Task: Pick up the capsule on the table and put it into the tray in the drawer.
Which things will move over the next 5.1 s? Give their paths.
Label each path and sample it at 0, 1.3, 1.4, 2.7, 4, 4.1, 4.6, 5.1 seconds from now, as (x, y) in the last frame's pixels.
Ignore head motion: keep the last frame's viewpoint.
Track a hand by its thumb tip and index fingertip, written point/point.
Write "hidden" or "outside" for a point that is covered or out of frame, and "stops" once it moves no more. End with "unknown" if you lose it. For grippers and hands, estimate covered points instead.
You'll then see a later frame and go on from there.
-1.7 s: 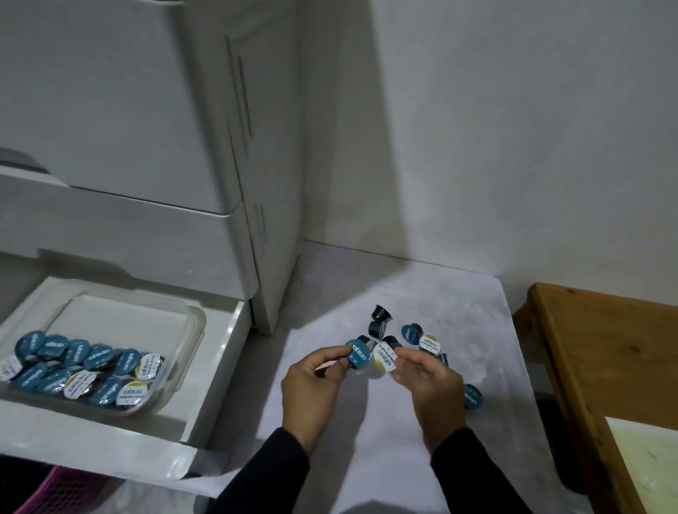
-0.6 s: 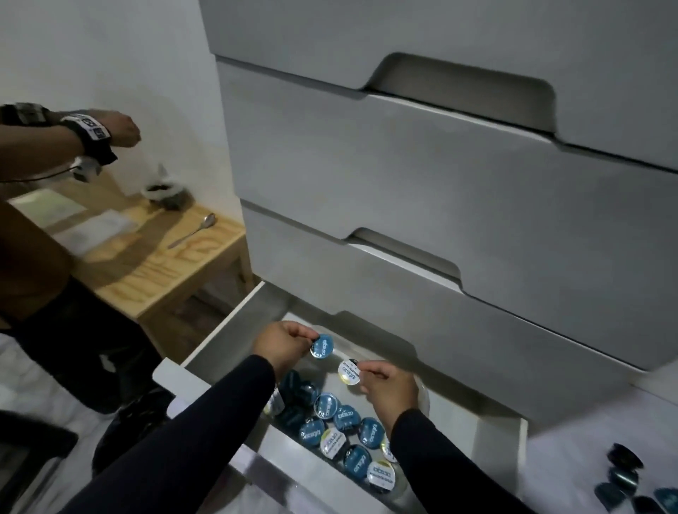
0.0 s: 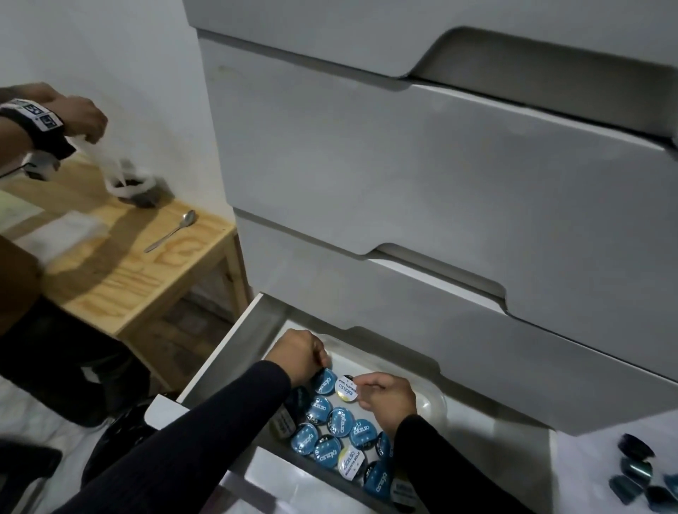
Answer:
white-lidded capsule: (346, 388) (339, 384) (337, 385) (331, 388) stops
white-lidded capsule: (625, 489) (625, 489) (625, 489) (625, 489) (645, 512) outside outside (457, 410)
teal-lidded capsule: hidden hidden hidden outside outside outside outside (603, 506)
left hand: (320, 364)/(325, 369) (326, 368)/(325, 360) (324, 366)/(326, 359) (432, 489)/(422, 422) outside outside outside (455, 409)/(464, 397)
right hand: (358, 389)/(351, 383) (354, 383)/(347, 377) (353, 383)/(346, 377) (457, 457)/(454, 420) outside outside outside (554, 460)/(560, 463)

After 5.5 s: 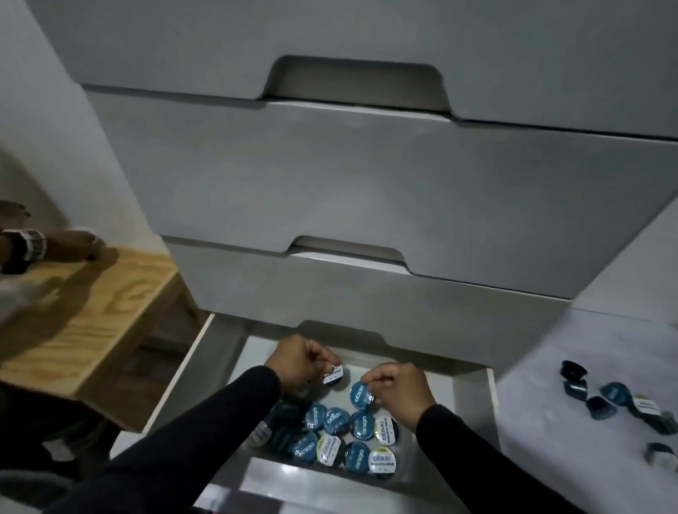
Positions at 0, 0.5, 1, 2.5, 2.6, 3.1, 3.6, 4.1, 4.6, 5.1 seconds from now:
white-lidded capsule: (333, 375) (323, 377) (317, 385) (320, 392) stops
teal-lidded capsule: (362, 395) (353, 389) (337, 392) (341, 396) stops
white-lidded capsule: (661, 457) (661, 457) (661, 457) (661, 457) (661, 457) (661, 457) (668, 468) outside (479, 406) (355, 385)
teal-lidded capsule: outside outside outside outside outside outside outside outside (525, 410) (378, 396)
left hand: (332, 367)/(339, 366) (326, 373)/(333, 373) (321, 380)/(328, 377) (466, 412)/(443, 356) (522, 430)/(490, 374) outside (672, 466)/outside (677, 468)/outside (480, 403)/(497, 388) (353, 370)/(361, 370)
right hand: (366, 386)/(355, 382) (367, 385)/(355, 383) (352, 392)/(344, 387) (473, 423)/(470, 402) (536, 432)/(524, 406) outside outside outside (547, 408)/(546, 402) (386, 390)/(379, 388)

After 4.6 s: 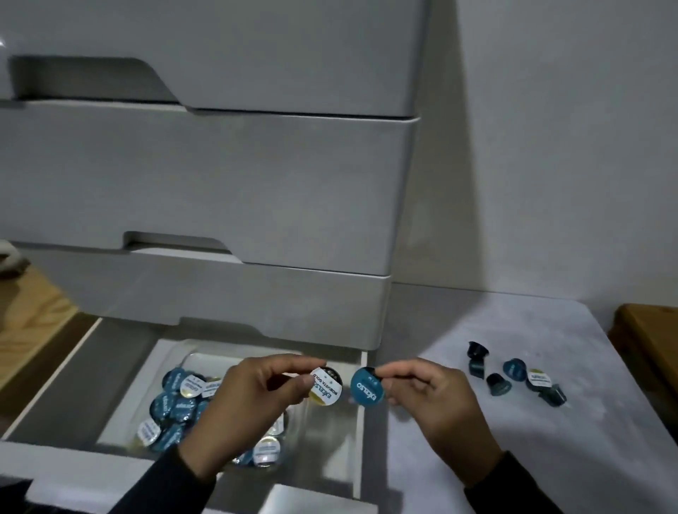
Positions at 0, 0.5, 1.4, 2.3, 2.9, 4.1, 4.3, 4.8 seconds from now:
white-lidded capsule: (324, 386) (247, 378) (259, 388) (255, 395) hidden (265, 392) stops
teal-lidded capsule: (367, 387) (257, 387) (275, 394) (273, 396) hidden (286, 395) stops
left hand: (315, 383)/(330, 366) (241, 364)/(250, 364) (259, 374)/(268, 374) (251, 374)/(266, 371) (283, 396)/(285, 351) (502, 374)/(504, 364) (494, 375)/(504, 372) (473, 373)/(490, 364)
right hand: (385, 383)/(375, 377) (269, 381)/(255, 379) (287, 376)/(278, 380) (276, 381)/(281, 365) (279, 400)/(307, 382) (516, 394)/(506, 366) (512, 392)/(497, 371) (512, 394)/(503, 388)

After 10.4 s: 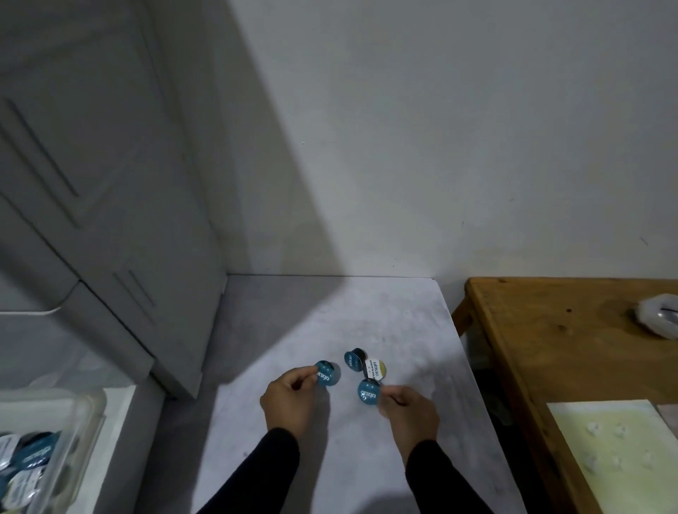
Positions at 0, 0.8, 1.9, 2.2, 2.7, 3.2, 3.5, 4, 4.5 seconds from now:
teal-lidded capsule: (326, 372) (49, 408) outside stops
teal-lidded capsule: (370, 391) (124, 394) outside outside outside outside stops
left hand: (316, 376)/(322, 369) (13, 441)/(3, 421) outside outside outside outside outside (189, 447)/(199, 397) (337, 377)/(353, 365)
right hand: (379, 399)/(374, 399) (133, 411)/(129, 398) outside outside outside outside outside (213, 444)/(236, 418) (373, 382)/(372, 375)

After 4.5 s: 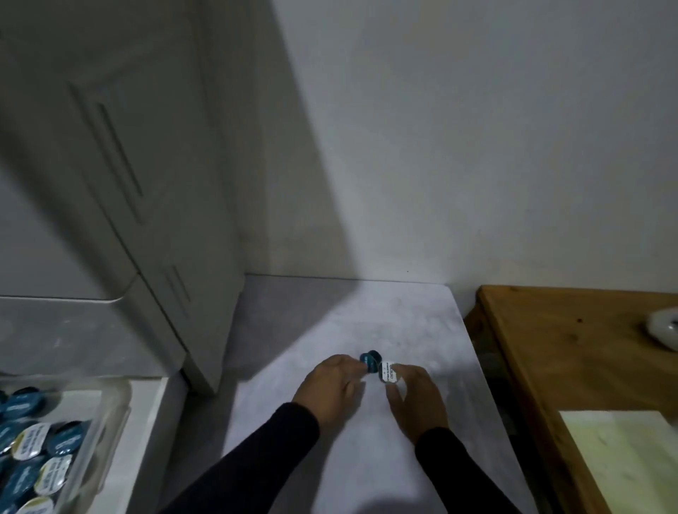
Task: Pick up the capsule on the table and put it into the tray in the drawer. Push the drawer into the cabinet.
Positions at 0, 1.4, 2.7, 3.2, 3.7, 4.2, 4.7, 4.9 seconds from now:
teal-lidded capsule: (370, 361) (305, 355) (26, 409) (23, 407) outside stops
white-lidded capsule: (389, 372) (333, 346) (65, 402) (71, 404) (58, 410) outside stops
left hand: (357, 377)/(371, 366) (288, 364)/(294, 351) (9, 407)/(20, 401) (23, 398)/(37, 394) (4, 399)/(18, 403) outside outside outside
right hand: (390, 383)/(389, 377) (343, 357)/(341, 347) (76, 415)/(44, 405) (82, 402)/(61, 406) (50, 403)/(77, 392) outside outside outside

